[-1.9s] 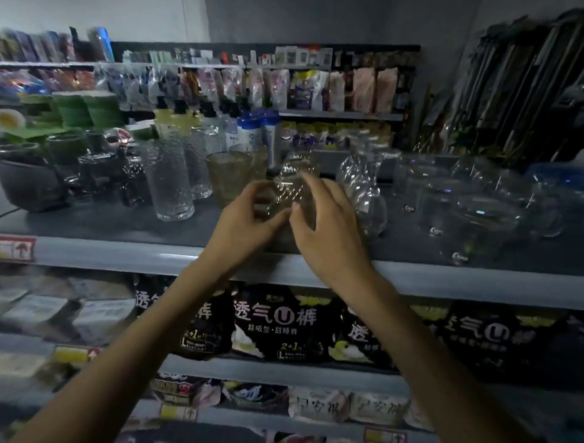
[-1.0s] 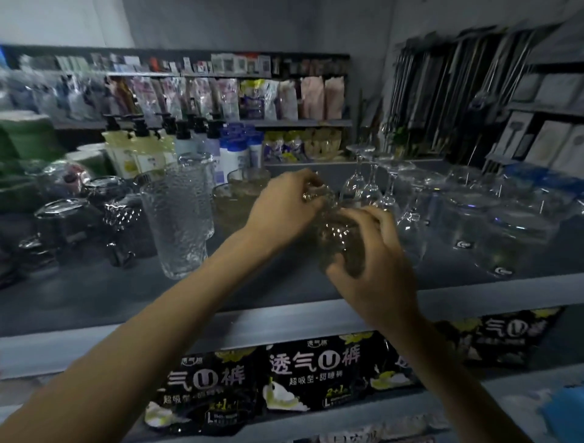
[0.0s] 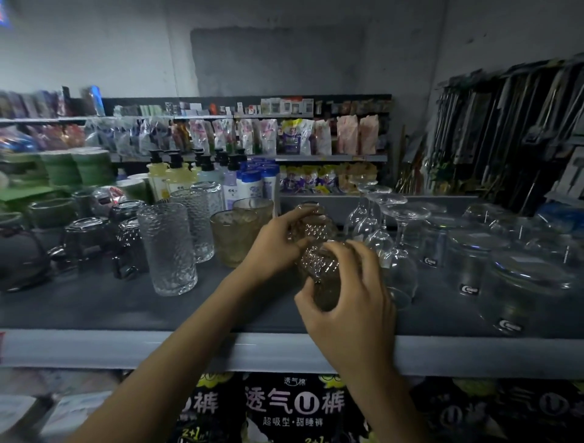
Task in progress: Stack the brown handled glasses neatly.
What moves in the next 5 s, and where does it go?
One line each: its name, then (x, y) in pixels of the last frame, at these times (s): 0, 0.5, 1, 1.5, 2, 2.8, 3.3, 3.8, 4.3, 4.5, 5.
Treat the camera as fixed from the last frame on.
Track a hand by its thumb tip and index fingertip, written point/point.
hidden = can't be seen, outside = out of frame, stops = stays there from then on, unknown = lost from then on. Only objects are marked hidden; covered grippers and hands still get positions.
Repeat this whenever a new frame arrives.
brown textured glass mug: (322, 274) (278, 274) (240, 270) (244, 269) (247, 270) (247, 269) (248, 270) (248, 268) (249, 269) (249, 269) (257, 267)
brown textured glass mug: (316, 232) (312, 234) (305, 235) (307, 241) (309, 241) (310, 240) (311, 240) (310, 241) (309, 241) (309, 241) (312, 233)
left hand: (313, 239)/(316, 206) (287, 293)/(266, 240) (260, 284)/(230, 240) (261, 280)/(229, 240) (261, 282)/(229, 240) (261, 282)/(230, 242) (262, 281)/(230, 240) (261, 280)/(229, 241) (262, 282)/(231, 241) (263, 281)/(232, 241) (261, 297)/(236, 263)
right hand: (309, 283)/(324, 247) (284, 291)/(282, 242) (297, 257)/(297, 210) (313, 252)/(315, 218) (306, 248)/(315, 217) (307, 251)/(319, 215) (309, 251)/(322, 211) (309, 254)/(311, 214) (312, 257)/(314, 217) (311, 257)/(314, 216) (280, 262)/(281, 224)

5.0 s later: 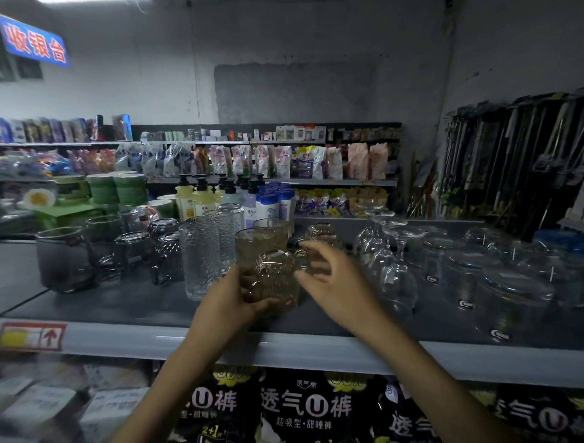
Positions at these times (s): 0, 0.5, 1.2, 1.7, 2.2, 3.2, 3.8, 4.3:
brown textured glass mug: (276, 278) (336, 285) (329, 278) (328, 280) (327, 278) (325, 280) (323, 284) (323, 285)
left hand: (278, 304)/(258, 274) (315, 300)/(312, 267) (324, 287)/(306, 265) (313, 288)/(297, 267) (317, 294)/(297, 266) (326, 294)/(295, 259) (316, 282)/(297, 264) (315, 282)/(297, 265)
right hand: (297, 272)/(297, 241) (331, 294)/(336, 254) (325, 289)/(341, 248) (326, 283)/(339, 247) (326, 284)/(340, 248) (316, 243)/(324, 221) (303, 253)/(318, 235) (303, 254)/(317, 233)

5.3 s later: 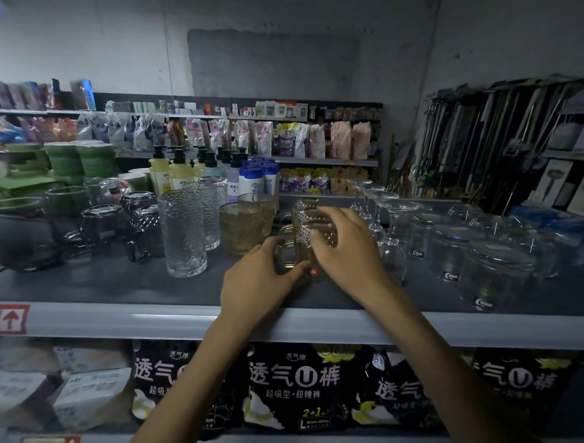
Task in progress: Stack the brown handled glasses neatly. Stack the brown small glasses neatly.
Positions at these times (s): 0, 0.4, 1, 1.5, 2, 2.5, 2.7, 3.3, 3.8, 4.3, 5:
small brown glass: (242, 227) (242, 227) (242, 227) (237, 226) (236, 222) (218, 202) (214, 200) (218, 224) (250, 219) (251, 218) (253, 230)
left hand: (309, 260)/(287, 237) (299, 262)/(284, 238) (298, 263)/(291, 238) (229, 270)/(231, 255) (202, 269)/(200, 243) (224, 246)/(189, 185) (215, 244)/(183, 185) (218, 234)/(199, 176) (251, 246)/(236, 204) (260, 238)/(237, 215) (262, 243)/(239, 230)
right hand: (315, 230)/(318, 208) (318, 253)/(323, 226) (315, 253)/(321, 225) (251, 226)/(247, 199) (231, 231)/(234, 217) (217, 213)/(223, 195) (217, 210)/(225, 191) (209, 252)/(206, 176) (243, 229)/(259, 188) (247, 221)/(251, 193) (248, 235)/(260, 202)

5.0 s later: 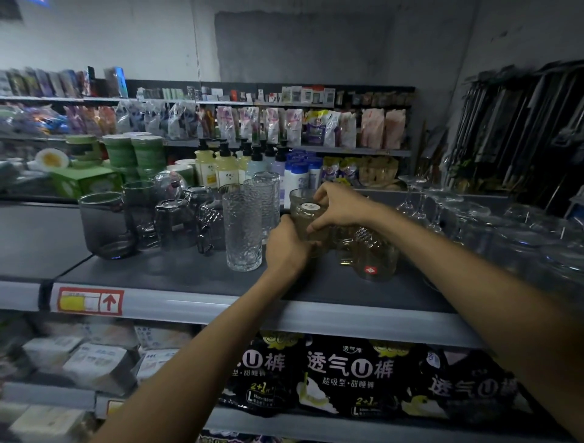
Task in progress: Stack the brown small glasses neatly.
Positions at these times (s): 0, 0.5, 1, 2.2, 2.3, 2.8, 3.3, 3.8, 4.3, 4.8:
small brown glass: (302, 199) (302, 199) (303, 199) (328, 142) (329, 146) (330, 140) (308, 150) (309, 170) (306, 203) (306, 210)
left hand: (320, 241)/(295, 227) (325, 234)/(292, 220) (323, 234)/(294, 203) (346, 166)/(315, 119) (338, 169)/(315, 122) (342, 136)/(323, 100) (323, 140)/(314, 121) (312, 158)/(320, 140) (309, 196)/(317, 184) (309, 204)/(314, 190)
right hand: (306, 232)/(315, 200) (304, 209)/(313, 202) (321, 206)/(312, 201) (358, 162)/(360, 141) (352, 174)/(357, 123) (318, 161)/(330, 133) (306, 203)/(313, 193) (294, 242)/(305, 218) (291, 246)/(304, 224) (292, 247)/(305, 226)

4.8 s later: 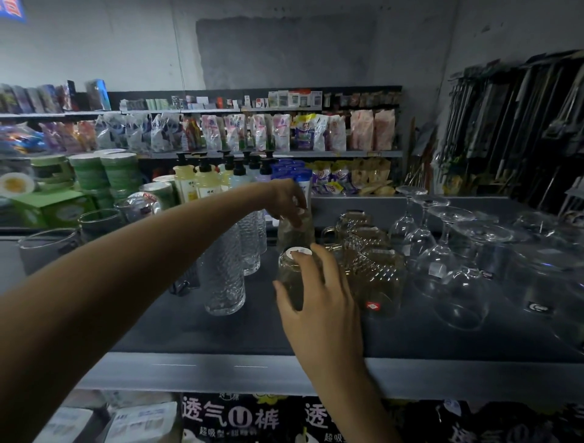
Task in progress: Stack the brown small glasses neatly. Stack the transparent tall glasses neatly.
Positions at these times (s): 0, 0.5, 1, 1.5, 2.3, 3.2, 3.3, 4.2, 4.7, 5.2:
small brown glass: (298, 274) (299, 275) (299, 274) (300, 274) (300, 276) (297, 274) (297, 271) (298, 262) (299, 261) (291, 262)
right hand: (278, 285)/(293, 258) (278, 285)/(293, 258) (278, 286)/(291, 258) (278, 286)/(292, 257) (279, 281)/(289, 256) (297, 272)/(294, 232) (300, 269)/(296, 234) (288, 240)/(294, 225) (292, 241)/(299, 233) (275, 219)/(275, 210)

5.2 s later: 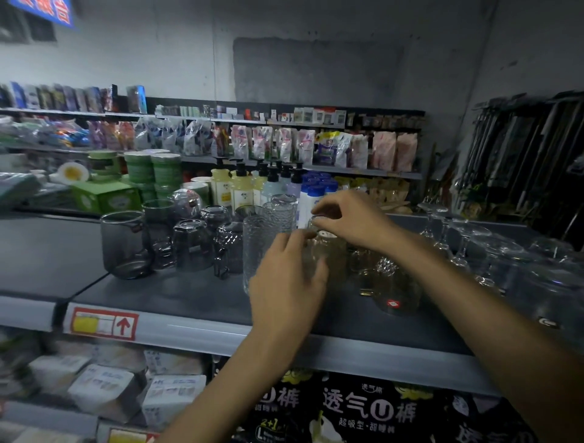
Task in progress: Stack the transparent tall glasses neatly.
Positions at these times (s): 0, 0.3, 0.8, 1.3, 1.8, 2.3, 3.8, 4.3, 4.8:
tall clear textured glass: (260, 248) (260, 248) (260, 254) (161, 256) (154, 259) (160, 255) stops
tall clear textured glass: (277, 222) (275, 230) (271, 217) (242, 240) (233, 269) (230, 270) (259, 246) (272, 247) (273, 246)
left hand: (324, 255)/(315, 231) (286, 250)/(239, 201) (276, 259)/(239, 224) (184, 258)/(137, 222) (175, 258)/(133, 226) (177, 262)/(133, 228) (276, 245)/(250, 203) (272, 243)/(262, 222) (271, 242)/(264, 224)
right hand: (312, 220)/(311, 212) (280, 234)/(275, 203) (284, 230)/(283, 219) (252, 221)/(266, 208) (235, 261)/(247, 250) (233, 259)/(242, 239) (260, 263)/(273, 237) (272, 250)/(280, 244) (286, 260)/(287, 228)

